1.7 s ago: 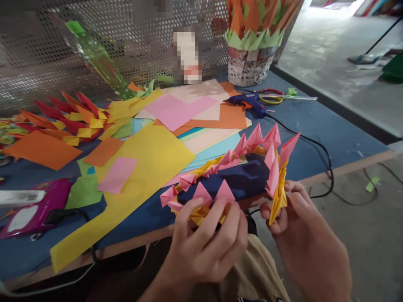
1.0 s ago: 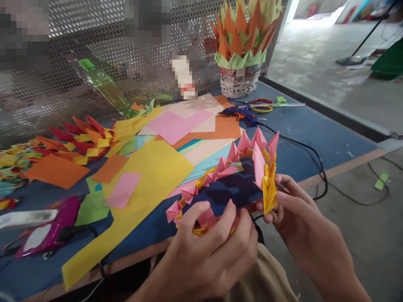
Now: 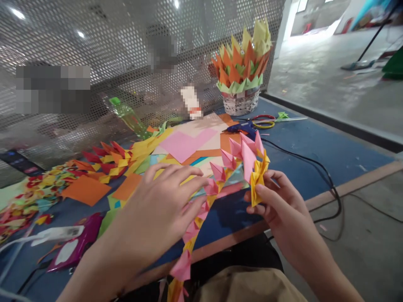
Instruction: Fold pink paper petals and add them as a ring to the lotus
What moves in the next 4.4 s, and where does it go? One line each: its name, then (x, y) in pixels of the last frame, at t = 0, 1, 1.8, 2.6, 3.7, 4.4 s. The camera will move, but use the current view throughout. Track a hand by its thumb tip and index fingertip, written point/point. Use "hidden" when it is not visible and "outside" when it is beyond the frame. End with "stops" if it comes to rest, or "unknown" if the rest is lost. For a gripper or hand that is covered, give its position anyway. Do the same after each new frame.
pink and yellow origami petal chain: (213, 189) (229, 165) (231, 168) (233, 165) (225, 162) (207, 220)
left hand: (203, 193)/(210, 186) (239, 209)/(247, 196) (251, 210)/(260, 196) (245, 207)/(269, 191) (258, 199)/(277, 201) (262, 179)/(270, 184)
right hand: (256, 184)/(262, 180) (258, 187)/(255, 183) (257, 194)/(256, 188) (261, 192)/(254, 186) (261, 202)/(260, 185) (292, 156)/(292, 149)

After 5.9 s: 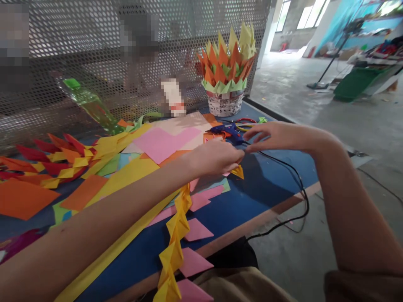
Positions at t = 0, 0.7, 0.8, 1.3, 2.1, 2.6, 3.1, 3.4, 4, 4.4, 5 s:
dark blue hot glue gun: (228, 132) (223, 129) (227, 129) (260, 117) (283, 157) (270, 160) (272, 162) (274, 163) (272, 162) (274, 163) (278, 167)
left hand: (236, 164)/(233, 165) (230, 163)/(235, 166) (229, 162)/(236, 167) (231, 165)/(235, 171) (233, 168)/(233, 167) stops
right hand: (248, 151)/(248, 142) (224, 133)/(232, 128) (226, 132)/(235, 129) (260, 125)/(277, 114) (283, 170)/(293, 159) (275, 171)/(277, 162) (279, 173)/(280, 167) (278, 175)/(283, 169) (276, 173)/(281, 163) (276, 174)/(283, 165) (284, 177)/(290, 169)

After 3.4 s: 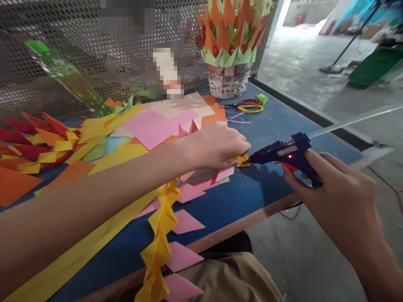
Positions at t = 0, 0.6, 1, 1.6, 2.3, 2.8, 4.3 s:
right hand: (286, 167)/(291, 159) (284, 165)/(291, 153) (284, 165)/(293, 156) (293, 169)/(301, 161) (293, 168)/(298, 158) (291, 169)/(295, 158) (292, 171)/(300, 159)

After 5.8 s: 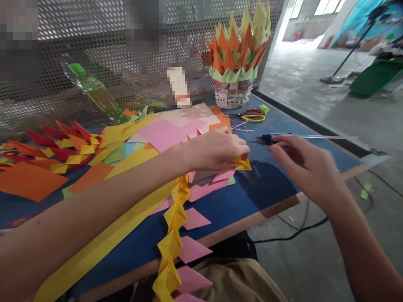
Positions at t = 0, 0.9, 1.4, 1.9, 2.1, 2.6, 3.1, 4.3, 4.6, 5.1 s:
pink and yellow origami petal chain: (183, 186) (182, 185) (174, 214) (180, 195) (182, 191) (178, 184) (124, 172) (158, 161) (172, 158) (180, 161)
left hand: (235, 163)/(239, 162) (236, 159)/(240, 162) (217, 164)/(224, 164) outside outside outside unknown
right hand: (270, 148)/(270, 141) (245, 161)/(245, 159) (244, 158)/(242, 157) (245, 156)/(243, 154) (243, 159)/(244, 154) (242, 158)/(242, 156) (256, 149)/(250, 147) (214, 196)/(215, 186) (210, 202)/(213, 191) (208, 203)/(210, 190)

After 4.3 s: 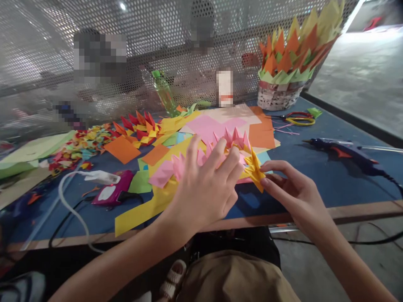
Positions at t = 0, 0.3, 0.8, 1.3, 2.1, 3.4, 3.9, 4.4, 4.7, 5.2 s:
pink and yellow origami petal chain: (217, 144) (228, 144) (233, 147) (234, 143) (238, 144) (242, 167) (235, 170) (228, 171) stops
left hand: (233, 180)/(238, 163) (239, 182)/(245, 167) (243, 188)/(247, 170) (239, 177)/(247, 172) (245, 176)/(253, 185) (248, 175)/(247, 179) (246, 177)/(252, 171) (238, 178)/(240, 181) (237, 178)/(238, 180) (238, 181)/(237, 176)
right hand: (261, 180)/(262, 173) (258, 184)/(260, 177) (255, 185)/(257, 175) (256, 183)/(257, 174) (256, 183)/(259, 172) (263, 178)/(256, 167) (256, 189)/(257, 175) (248, 188)/(248, 176) (245, 185)/(246, 175) (244, 184)/(254, 162)

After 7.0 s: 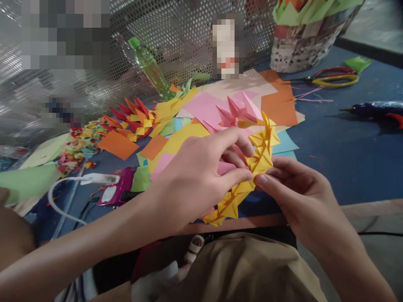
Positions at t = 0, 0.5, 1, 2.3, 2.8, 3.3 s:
pink and yellow origami petal chain: (234, 164) (235, 163) (235, 162) (283, 163) (251, 146) (248, 147)
left hand: (248, 172)/(251, 160) (252, 175)/(255, 164) (193, 178)/(201, 166) (215, 157)/(223, 138) (206, 155)/(210, 127) (228, 135)/(222, 124)
right hand: (259, 177)/(265, 165) (257, 174)/(257, 167) (267, 170)/(265, 160) (351, 182)/(335, 170) (301, 151)/(295, 129) (290, 156)/(289, 137)

